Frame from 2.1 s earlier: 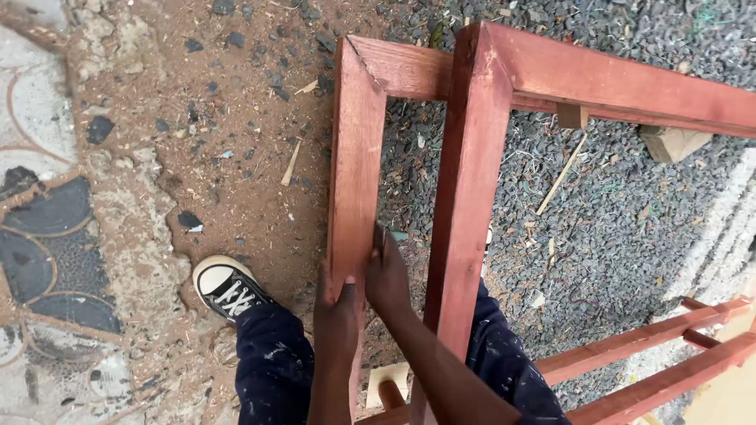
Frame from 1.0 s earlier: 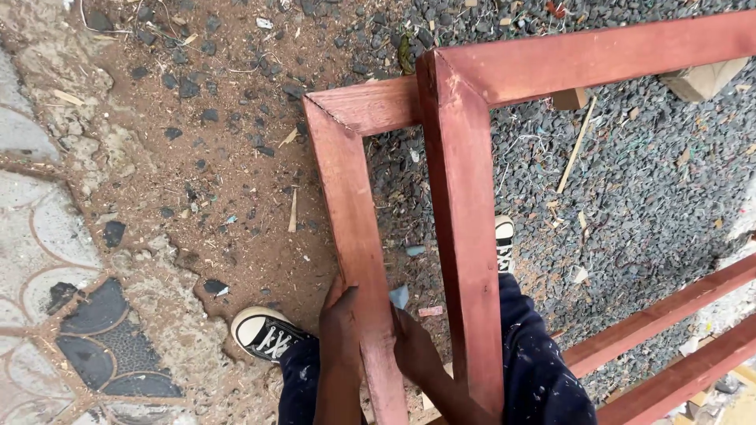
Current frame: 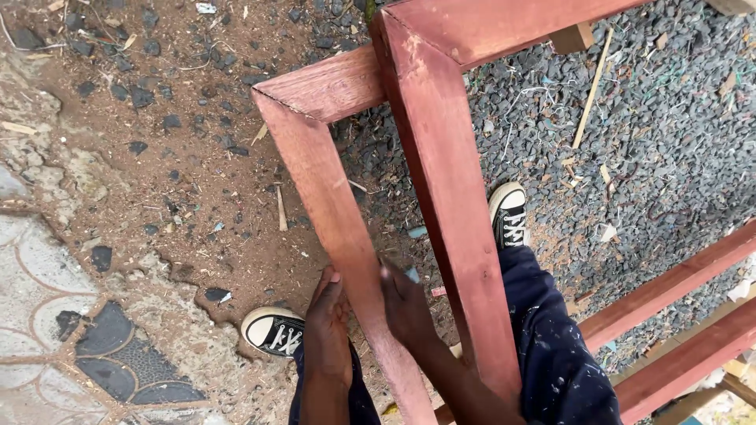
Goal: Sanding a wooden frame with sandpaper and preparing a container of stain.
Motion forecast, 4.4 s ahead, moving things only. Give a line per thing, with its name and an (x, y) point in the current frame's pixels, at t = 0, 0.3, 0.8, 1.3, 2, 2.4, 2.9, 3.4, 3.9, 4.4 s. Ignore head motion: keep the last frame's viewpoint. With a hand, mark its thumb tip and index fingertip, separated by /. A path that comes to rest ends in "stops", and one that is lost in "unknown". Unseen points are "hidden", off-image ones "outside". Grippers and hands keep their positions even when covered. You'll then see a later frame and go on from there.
folded sandpaper with blue backing: (383, 267) (356, 199) (352, 178) (347, 152) (338, 132) (366, 225) (392, 282) (387, 276) (391, 283) (378, 271)
left hand: (336, 280)/(332, 263) (346, 275)/(342, 259) (355, 255)/(340, 240) (344, 250)/(334, 242) (337, 251)/(343, 237) (309, 257)/(329, 248) (329, 252)/(353, 258) (337, 242)/(335, 242) (332, 246)/(342, 245) (323, 251)/(347, 243)
right hand: (384, 270)/(374, 252) (360, 208)/(356, 186) (382, 259)/(366, 251) (352, 158)/(342, 141) (337, 136)/(325, 121) (363, 236)/(370, 212) (395, 280)/(387, 275) (400, 258)/(379, 262) (390, 293)/(391, 269) (370, 279)/(383, 251)

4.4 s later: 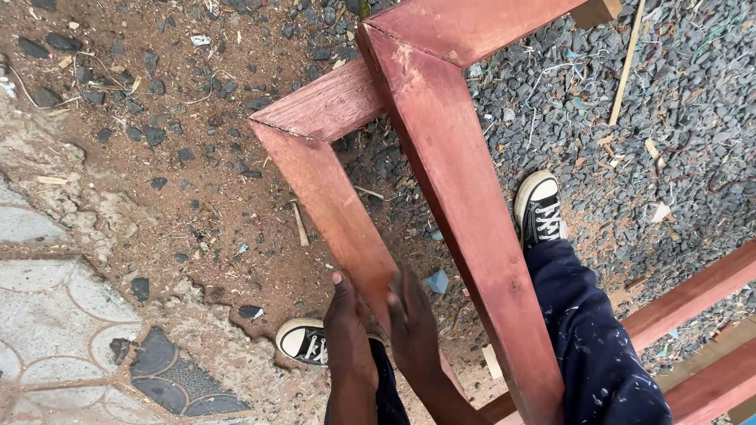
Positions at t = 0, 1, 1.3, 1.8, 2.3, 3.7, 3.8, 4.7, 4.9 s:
folded sandpaper with blue backing: (398, 287) (385, 242) (366, 204) (383, 235) hidden (548, 415) (543, 413) (410, 296) (449, 378)
left hand: (338, 275)/(364, 262) (352, 288)/(349, 266) (353, 290)/(348, 271) (353, 281)/(345, 269) (353, 283)/(345, 270) (470, 358)/(461, 343) (477, 361)/(471, 349) (430, 393)/(415, 367) (434, 387)/(415, 371)
right hand: (390, 297)/(403, 265) (391, 250)/(378, 229) (367, 213)/(360, 190) (386, 246)/(382, 226) (412, 304)/(410, 285) (553, 414)/(528, 406) (544, 401)/(525, 399) (407, 315)/(401, 274) (447, 378)/(434, 357)

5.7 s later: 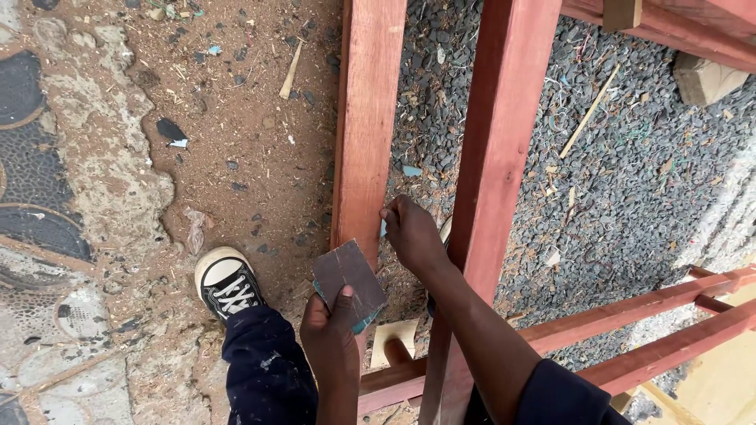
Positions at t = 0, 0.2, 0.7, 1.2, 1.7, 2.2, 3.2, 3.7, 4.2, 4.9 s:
folded sandpaper with blue backing: (348, 283) (346, 283) (369, 287) (380, 121) (388, 152) (383, 186) (369, 313) (370, 331) (376, 292) (383, 232)
left hand: (346, 289)/(345, 288) (344, 289)/(344, 292) (354, 288)/(358, 273) (337, 289)/(322, 274) (339, 292)/(331, 272) (346, 291)/(329, 268) (348, 285)/(324, 266) (353, 284)/(324, 269) (354, 278)/(331, 269) (353, 277)/(334, 265)
right hand: (384, 211)/(391, 220) (397, 218)/(399, 193) (359, 271)/(359, 262) (378, 155)/(375, 111) (386, 157)/(369, 160) (390, 167)/(376, 196) (369, 307)/(357, 324) (374, 348)/(357, 313) (361, 338)/(358, 337) (386, 246)/(380, 214)

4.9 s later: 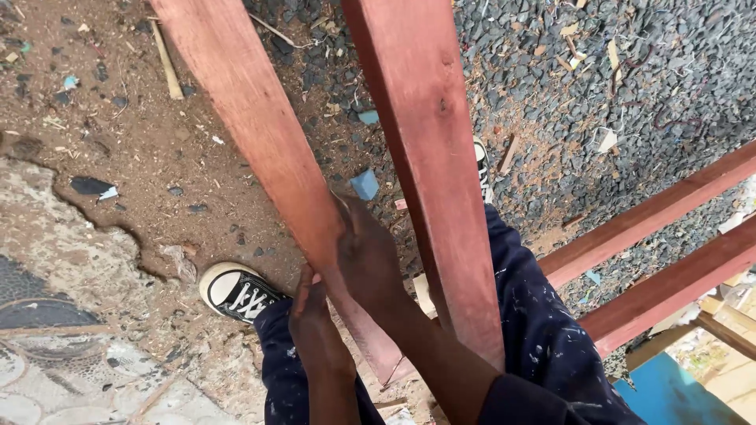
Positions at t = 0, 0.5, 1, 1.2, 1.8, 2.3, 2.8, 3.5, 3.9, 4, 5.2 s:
folded sandpaper with blue backing: (341, 215) (334, 184) (335, 192) (361, 264) (376, 288) (377, 288) (380, 295) (385, 308) (506, 290) (514, 304) outside
left hand: (321, 279)/(308, 264) (324, 277)/(309, 261) (323, 280)/(306, 259) (321, 280)/(305, 265) (325, 281)/(307, 266) (321, 280)/(307, 262) (315, 277)/(309, 257) (339, 276)/(338, 264) (440, 307)/(442, 293) (444, 297)/(440, 282) outside
right hand: (349, 231)/(332, 195) (352, 213)/(346, 204) (347, 219)/(320, 210) (352, 256)/(346, 268) (376, 292)/(374, 302) (381, 301)/(371, 304) (370, 301)/(354, 279) (409, 296)/(377, 268) (511, 265)/(514, 264) (516, 291)/(510, 284) outside

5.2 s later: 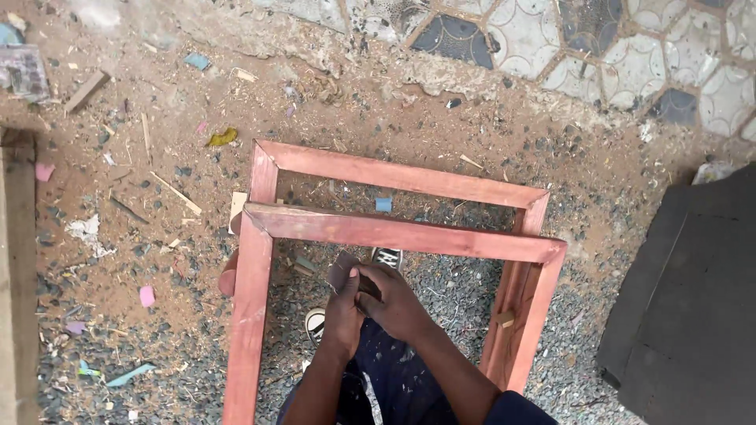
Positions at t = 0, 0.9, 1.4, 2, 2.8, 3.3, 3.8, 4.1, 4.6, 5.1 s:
folded sandpaper with blue backing: (346, 273) (363, 184) (325, 189) (369, 196) (297, 174) (304, 164) (297, 176) (306, 175) (302, 176) (297, 174)
left hand: (354, 273)/(367, 268) (373, 201)/(366, 195) (328, 200)/(330, 202) (376, 187)/(373, 190) (316, 175)/(292, 176) (323, 171)/(295, 171) (295, 173)/(301, 168) (301, 168)/(317, 176) (295, 174)/(306, 173) (295, 173)/(309, 170)
right hand: (360, 296)/(355, 265) (360, 181)/(363, 182) (332, 186)/(321, 170) (391, 161)/(393, 147) (376, 182)/(383, 160) (381, 183)/(386, 159) (377, 180)/(385, 160) (374, 176)/(385, 160) (379, 170)/(384, 161) (381, 169)/(386, 160)

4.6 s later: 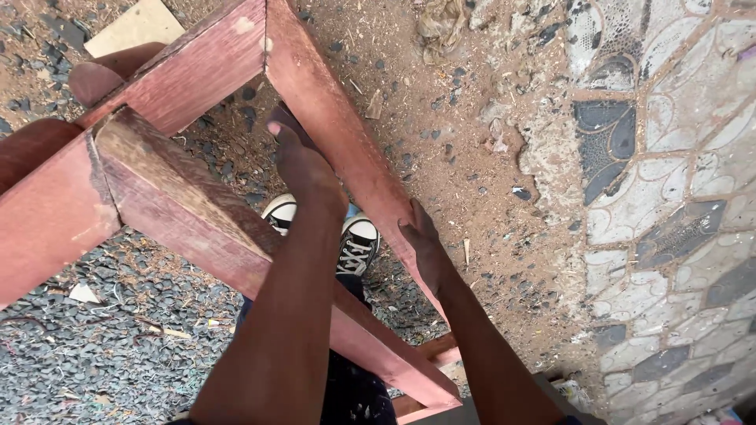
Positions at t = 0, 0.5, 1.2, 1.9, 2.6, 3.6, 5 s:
folded sandpaper with blue backing: (289, 120) (283, 114) (342, 149) (285, 88) (341, 197) (290, 104) (446, 275)
left hand: (280, 115)/(298, 115) (280, 118)/(309, 119) (364, 149)/(342, 133) (318, 109)/(274, 90) (338, 185)/(349, 188) (316, 115)/(289, 102) (426, 334)/(413, 294)
right hand: (394, 218)/(406, 198) (397, 220)/(411, 200) (381, 220)/(398, 189) (386, 227)/(410, 202) (399, 213)/(409, 197) (389, 209)/(401, 192) (453, 283)/(454, 288)

